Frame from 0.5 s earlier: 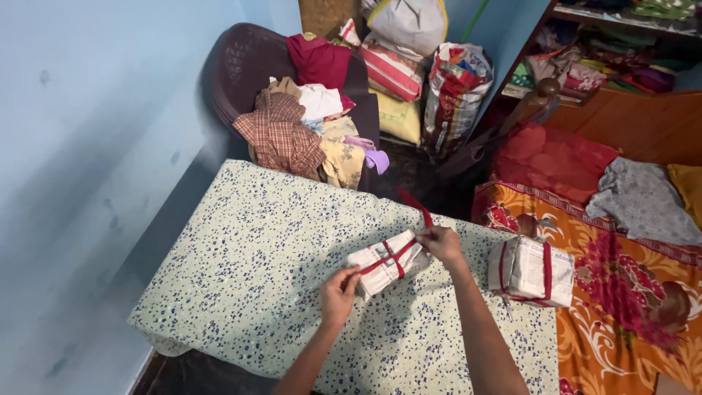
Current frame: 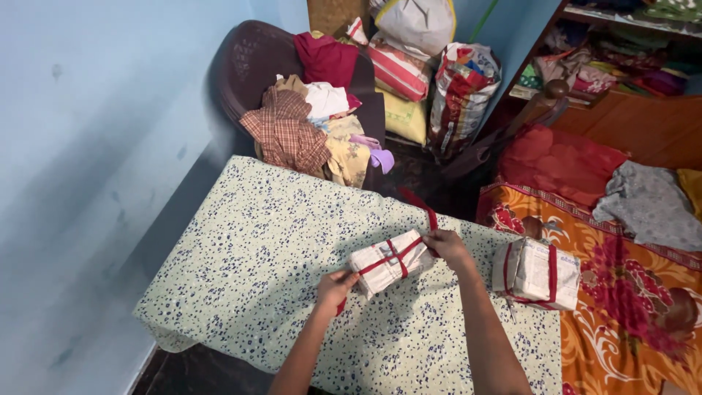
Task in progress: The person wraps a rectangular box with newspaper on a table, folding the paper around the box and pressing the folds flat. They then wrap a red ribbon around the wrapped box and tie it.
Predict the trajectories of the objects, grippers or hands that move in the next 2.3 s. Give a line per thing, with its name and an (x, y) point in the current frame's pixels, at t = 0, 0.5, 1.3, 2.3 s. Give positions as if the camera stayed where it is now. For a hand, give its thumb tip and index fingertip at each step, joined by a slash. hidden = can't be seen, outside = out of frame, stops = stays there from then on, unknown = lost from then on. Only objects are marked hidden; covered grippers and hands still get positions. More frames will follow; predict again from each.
newspaper-wrapped box: (389, 263) (391, 264) (383, 259) (375, 255)
red ribbon: (396, 256) (398, 256) (389, 257) (426, 244)
left hand: (363, 269)/(359, 265) (362, 272)/(363, 263) (345, 258)/(351, 257) (366, 222)/(359, 218)
right hand: (417, 232)/(416, 234) (423, 243)/(415, 237) (414, 246)/(410, 245) (384, 287)/(394, 282)

